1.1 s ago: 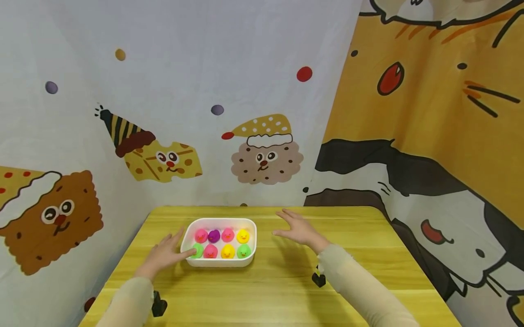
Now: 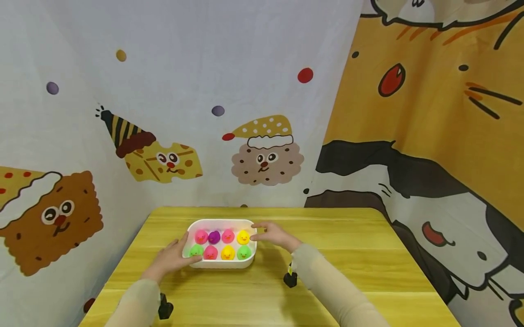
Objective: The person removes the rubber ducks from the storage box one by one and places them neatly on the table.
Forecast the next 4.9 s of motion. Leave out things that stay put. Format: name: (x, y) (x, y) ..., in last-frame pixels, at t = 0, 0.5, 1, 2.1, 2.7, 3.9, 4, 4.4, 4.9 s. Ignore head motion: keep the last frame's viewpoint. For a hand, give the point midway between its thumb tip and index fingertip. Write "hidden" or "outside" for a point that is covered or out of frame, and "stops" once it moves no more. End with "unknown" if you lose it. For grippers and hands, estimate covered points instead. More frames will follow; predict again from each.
green rubber duck: (244, 253) (244, 253) (244, 253) (244, 253) (241, 252) (245, 229) (246, 226) (251, 222) (259, 219)
right hand: (251, 233) (248, 238) (245, 244) (242, 253) (242, 252) (245, 228) (246, 226) (251, 221) (259, 218)

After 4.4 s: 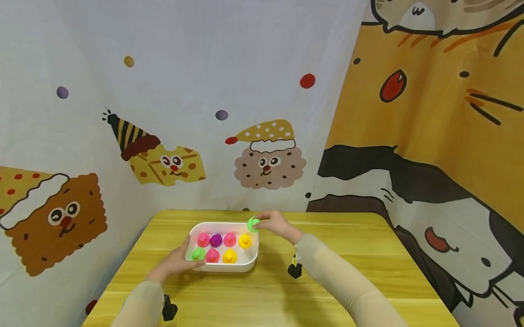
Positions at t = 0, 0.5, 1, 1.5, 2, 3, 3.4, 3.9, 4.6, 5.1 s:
green rubber duck: (253, 224) (261, 222) (267, 220) (275, 223) (279, 227) (278, 236) stops
right hand: (254, 224) (261, 221) (267, 220) (275, 224) (278, 228) (278, 238) (278, 240) (278, 241) (279, 237) (268, 229)

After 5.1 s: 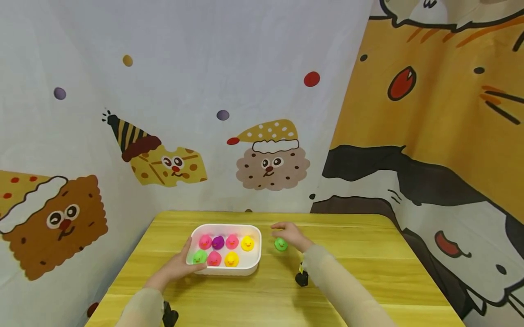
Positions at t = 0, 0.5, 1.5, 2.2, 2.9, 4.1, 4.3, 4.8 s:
right hand: (271, 232) (256, 232) (247, 238) (247, 241) (246, 243) (245, 240) (246, 237) (246, 233)

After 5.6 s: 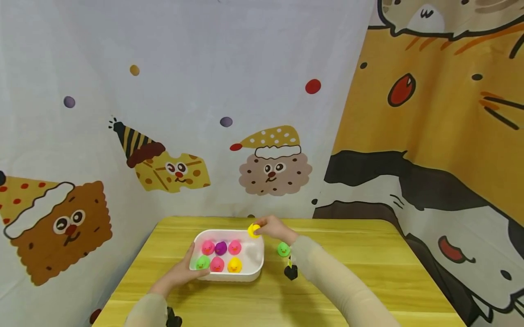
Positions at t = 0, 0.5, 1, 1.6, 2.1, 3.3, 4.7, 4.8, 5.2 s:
yellow rubber duck: (255, 231) (263, 229) (272, 230) (286, 232) (296, 236) (301, 247) stops
right hand: (254, 230) (263, 228) (272, 229) (286, 232) (296, 235) (302, 247) (304, 251) (304, 249) (299, 240)

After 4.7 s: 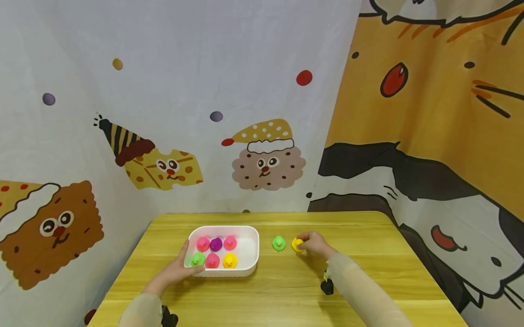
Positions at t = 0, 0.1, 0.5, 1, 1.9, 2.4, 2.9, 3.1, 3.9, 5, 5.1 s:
right hand: (299, 245) (299, 244) (294, 234) (269, 234) (233, 239) (228, 248) (227, 259) stops

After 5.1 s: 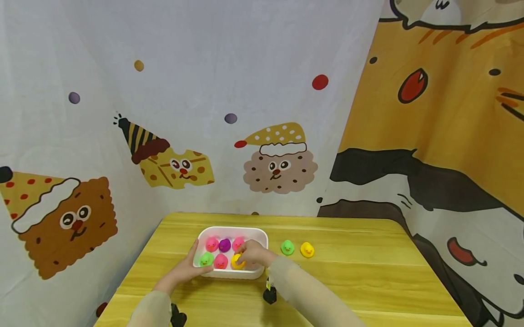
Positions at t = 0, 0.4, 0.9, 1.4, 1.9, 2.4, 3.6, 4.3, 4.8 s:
yellow rubber duck: (238, 262) (240, 257) (242, 253) (251, 248) (267, 242) (283, 237) (309, 236) (321, 242) (326, 245)
right hand: (237, 262) (238, 258) (241, 254) (251, 249) (266, 243) (283, 238) (310, 236) (322, 241) (326, 244)

